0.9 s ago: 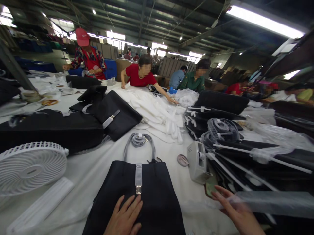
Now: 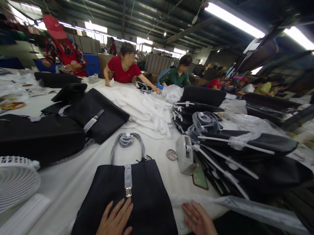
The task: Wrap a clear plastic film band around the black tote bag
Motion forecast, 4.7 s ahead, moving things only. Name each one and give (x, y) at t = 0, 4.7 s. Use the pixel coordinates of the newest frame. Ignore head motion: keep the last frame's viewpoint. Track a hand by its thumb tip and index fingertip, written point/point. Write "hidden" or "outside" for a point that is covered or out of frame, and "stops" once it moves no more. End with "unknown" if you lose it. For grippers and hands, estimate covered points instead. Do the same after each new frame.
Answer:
clear plastic film band: (235, 206) (67, 216)
left hand: (126, 219)/(133, 204) (78, 206)/(76, 212)
right hand: (193, 199)/(192, 199) (97, 215)/(87, 217)

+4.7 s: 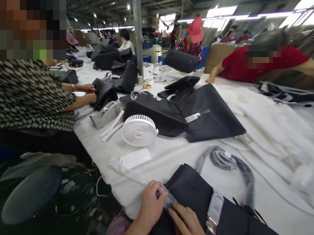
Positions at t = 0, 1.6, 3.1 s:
clear plastic film band: (159, 191) (148, 202) (174, 229)
left hand: (165, 190)/(164, 195) (163, 184)/(160, 176) (182, 209)/(185, 192)
right hand: (179, 221)/(170, 210) (172, 222)/(164, 203) (176, 233)/(166, 209)

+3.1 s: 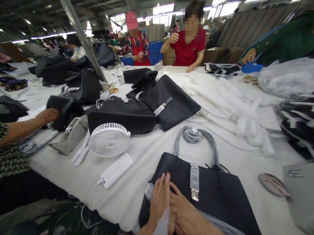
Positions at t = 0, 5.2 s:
clear plastic film band: (164, 215) (194, 225)
left hand: (169, 194)/(166, 178) outside
right hand: (167, 218)/(153, 202) outside

